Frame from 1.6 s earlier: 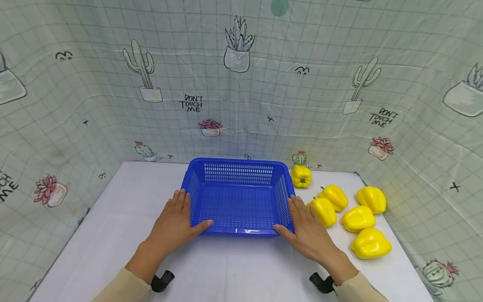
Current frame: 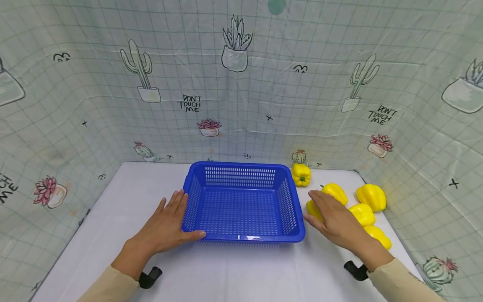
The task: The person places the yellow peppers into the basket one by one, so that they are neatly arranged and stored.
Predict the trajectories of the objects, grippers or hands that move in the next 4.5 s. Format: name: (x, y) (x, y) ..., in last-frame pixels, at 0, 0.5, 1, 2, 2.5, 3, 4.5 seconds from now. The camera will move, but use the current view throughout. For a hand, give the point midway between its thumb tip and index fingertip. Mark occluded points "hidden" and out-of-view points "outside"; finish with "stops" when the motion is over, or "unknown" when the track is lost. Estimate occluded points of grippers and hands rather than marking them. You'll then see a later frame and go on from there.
yellow bell pepper: (317, 210) (317, 210) (317, 210) (314, 203) (311, 192) (297, 178) (211, 190)
right hand: (307, 204) (323, 209) (320, 208) (314, 202) (311, 192) (298, 179) (213, 189)

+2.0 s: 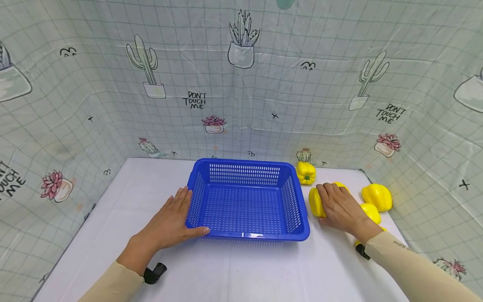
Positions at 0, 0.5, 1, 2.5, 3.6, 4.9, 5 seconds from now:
yellow bell pepper: (319, 202) (316, 191) (303, 177) (215, 187) (215, 187) (218, 190) (218, 190)
right hand: (319, 201) (316, 191) (303, 177) (217, 186) (214, 185) (254, 171) (267, 171)

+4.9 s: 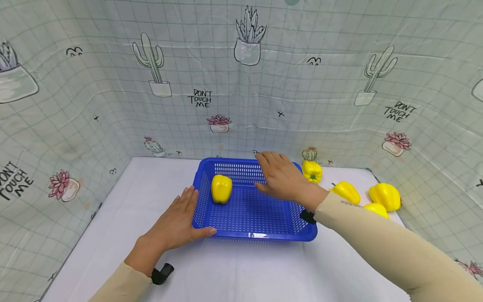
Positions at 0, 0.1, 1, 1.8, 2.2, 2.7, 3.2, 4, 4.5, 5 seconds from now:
yellow bell pepper: (346, 193) (346, 193) (346, 193) (335, 189) (331, 191) (326, 191) (327, 180) (315, 169) (283, 163) (249, 176)
right hand: (258, 171) (271, 170) (351, 190) (336, 189) (331, 191) (326, 192) (326, 182) (314, 170) (283, 163) (251, 177)

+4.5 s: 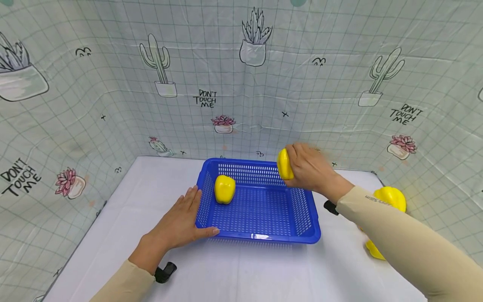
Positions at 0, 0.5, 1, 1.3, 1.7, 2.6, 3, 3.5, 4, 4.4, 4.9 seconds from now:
yellow bell pepper: (287, 164) (253, 176) (251, 187) stops
right hand: (287, 165) (255, 177) (252, 188) (252, 191) (251, 192) (251, 190) (251, 189) (250, 190) (250, 189) (256, 181) (287, 168)

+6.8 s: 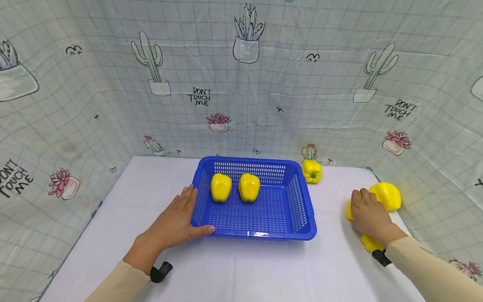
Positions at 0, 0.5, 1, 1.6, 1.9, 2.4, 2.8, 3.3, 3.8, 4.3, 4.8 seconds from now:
yellow bell pepper: (356, 210) (340, 203) (340, 204) (337, 202) (337, 196) (334, 184) (320, 165) (288, 172) (279, 181) (276, 185) (275, 187)
right hand: (354, 206) (340, 202) (340, 203) (337, 202) (336, 196) (334, 185) (322, 167) (289, 173) (279, 182) (275, 184) (275, 187)

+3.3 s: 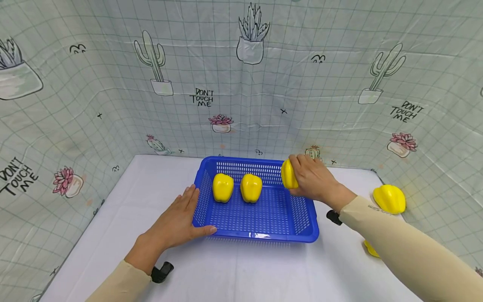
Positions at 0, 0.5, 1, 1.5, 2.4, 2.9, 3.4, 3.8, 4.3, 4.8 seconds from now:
yellow bell pepper: (291, 174) (282, 182) (279, 186) (278, 188) stops
right hand: (291, 175) (281, 183) (277, 186) (278, 188) stops

